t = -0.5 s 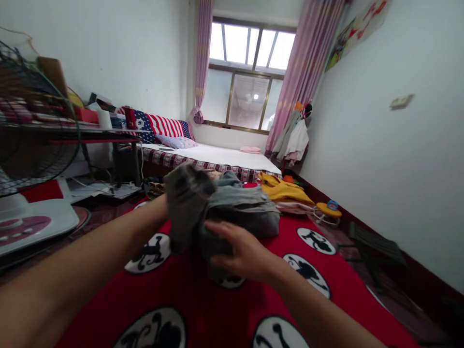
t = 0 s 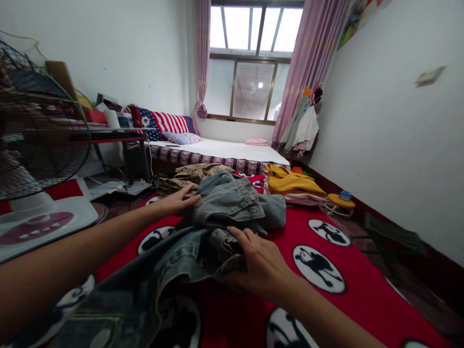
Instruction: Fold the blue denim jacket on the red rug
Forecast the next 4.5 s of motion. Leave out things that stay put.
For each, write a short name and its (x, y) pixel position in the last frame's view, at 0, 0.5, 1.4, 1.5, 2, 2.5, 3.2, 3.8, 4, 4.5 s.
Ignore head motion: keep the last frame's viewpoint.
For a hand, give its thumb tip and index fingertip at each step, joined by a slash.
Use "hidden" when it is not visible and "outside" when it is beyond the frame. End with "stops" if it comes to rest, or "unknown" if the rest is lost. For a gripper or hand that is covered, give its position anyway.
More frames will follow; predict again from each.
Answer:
blue denim jacket: (207, 242) (240, 261) (241, 264) (239, 263) (228, 269) (238, 267) (235, 262) (238, 255) (227, 218) (228, 225)
left hand: (202, 201)/(196, 189) (211, 215)/(208, 206) (214, 227)/(217, 198) (179, 197)/(182, 186) (147, 204)/(157, 186) (206, 208)/(197, 194) (205, 218)/(198, 203) unknown

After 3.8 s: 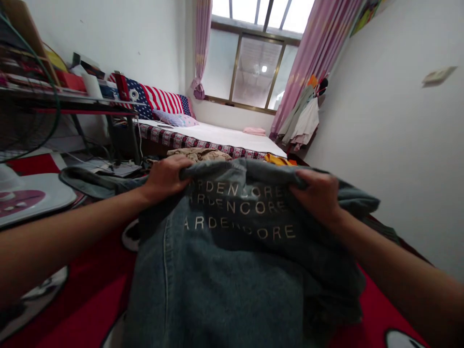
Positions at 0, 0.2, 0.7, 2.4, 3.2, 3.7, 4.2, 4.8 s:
blue denim jacket: (236, 246) (224, 206) (226, 213) (222, 216) (224, 234) (228, 232) (226, 235) (223, 234)
right hand: (289, 183)/(288, 179) (293, 166)/(301, 150) (315, 279)/(312, 252) (327, 277)/(314, 252) (325, 264)/(318, 259) (295, 198)/(297, 198) (275, 182)/(278, 189) (254, 204)/(255, 198)

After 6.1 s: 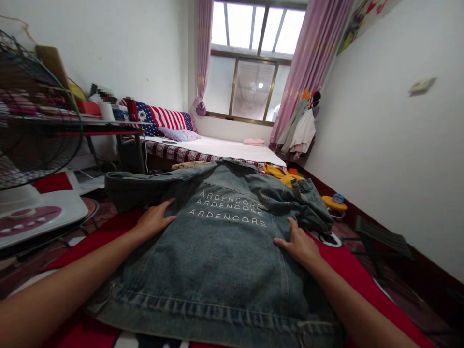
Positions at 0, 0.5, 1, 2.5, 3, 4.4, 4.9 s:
blue denim jacket: (221, 242) (222, 244) (227, 265) (227, 260) (227, 260) (227, 260) (222, 262)
left hand: (174, 216)/(173, 199) (152, 206)/(164, 192) (205, 221)/(208, 215) (216, 199)/(214, 186) (237, 197)/(239, 185) (183, 227)/(197, 224) (123, 186)/(122, 188)
right hand: (277, 237)/(287, 221) (310, 232)/(304, 218) (286, 233)/(288, 226) (252, 206)/(252, 200) (244, 205)/(248, 191) (245, 215)/(252, 208) (249, 208)/(246, 208)

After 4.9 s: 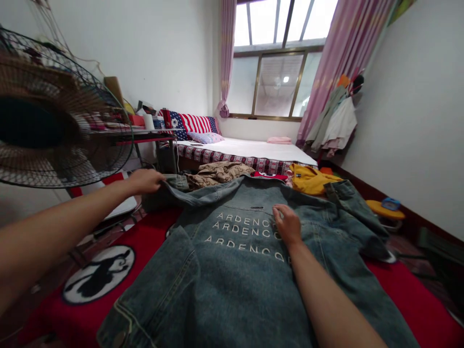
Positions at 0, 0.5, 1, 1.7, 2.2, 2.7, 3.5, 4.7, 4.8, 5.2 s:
blue denim jacket: (246, 261) (258, 274) (257, 269) (259, 267) (263, 267) (268, 268) (265, 270) (279, 254) (282, 253) (287, 264)
left hand: (163, 183)/(162, 185) (272, 214)/(286, 201) (210, 237)/(221, 220) (225, 197)/(231, 192) (228, 209)/(230, 203) (238, 238)/(248, 221) (239, 220)/(233, 214) (221, 198)/(229, 187) (223, 202)/(230, 189) (214, 224)/(216, 217)

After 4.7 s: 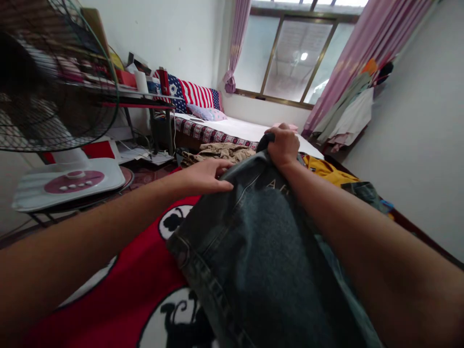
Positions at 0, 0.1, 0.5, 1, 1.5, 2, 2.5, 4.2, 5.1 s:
blue denim jacket: (276, 246) (277, 244) (281, 253) (273, 294) (313, 289) (289, 260) (283, 250) (280, 230) (298, 259)
left hand: (234, 191)/(242, 176) (235, 196)/(241, 178) (218, 218)/(220, 208) (192, 201)/(194, 190) outside (259, 220)/(248, 196) (262, 231)/(253, 194) (253, 225)/(250, 204) (250, 227)/(250, 204)
right hand: (274, 139)/(266, 133) (276, 140)/(269, 134) (267, 187)/(272, 177) outside/(277, 285) (275, 236)/(268, 229) (267, 222)/(270, 229) unknown

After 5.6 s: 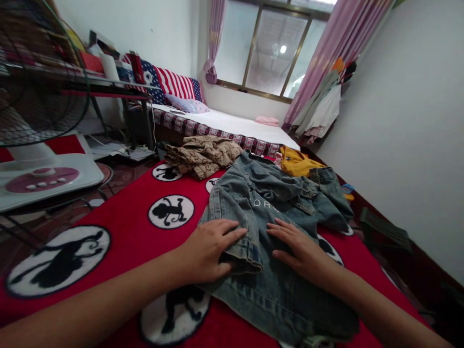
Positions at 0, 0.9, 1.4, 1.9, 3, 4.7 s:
blue denim jacket: (276, 232) (274, 229) (271, 234) (277, 233) (261, 216) (258, 232)
left hand: (232, 267)/(249, 232) (238, 258)/(253, 234) (203, 268)/(231, 257) (228, 298)/(232, 274) (216, 190)/(217, 180) (232, 223)/(231, 198)
right hand: (273, 253)/(263, 234) (273, 197)/(262, 186) (289, 183)/(282, 184) (275, 190)/(268, 188) (253, 149)/(254, 150) (309, 212)/(310, 198)

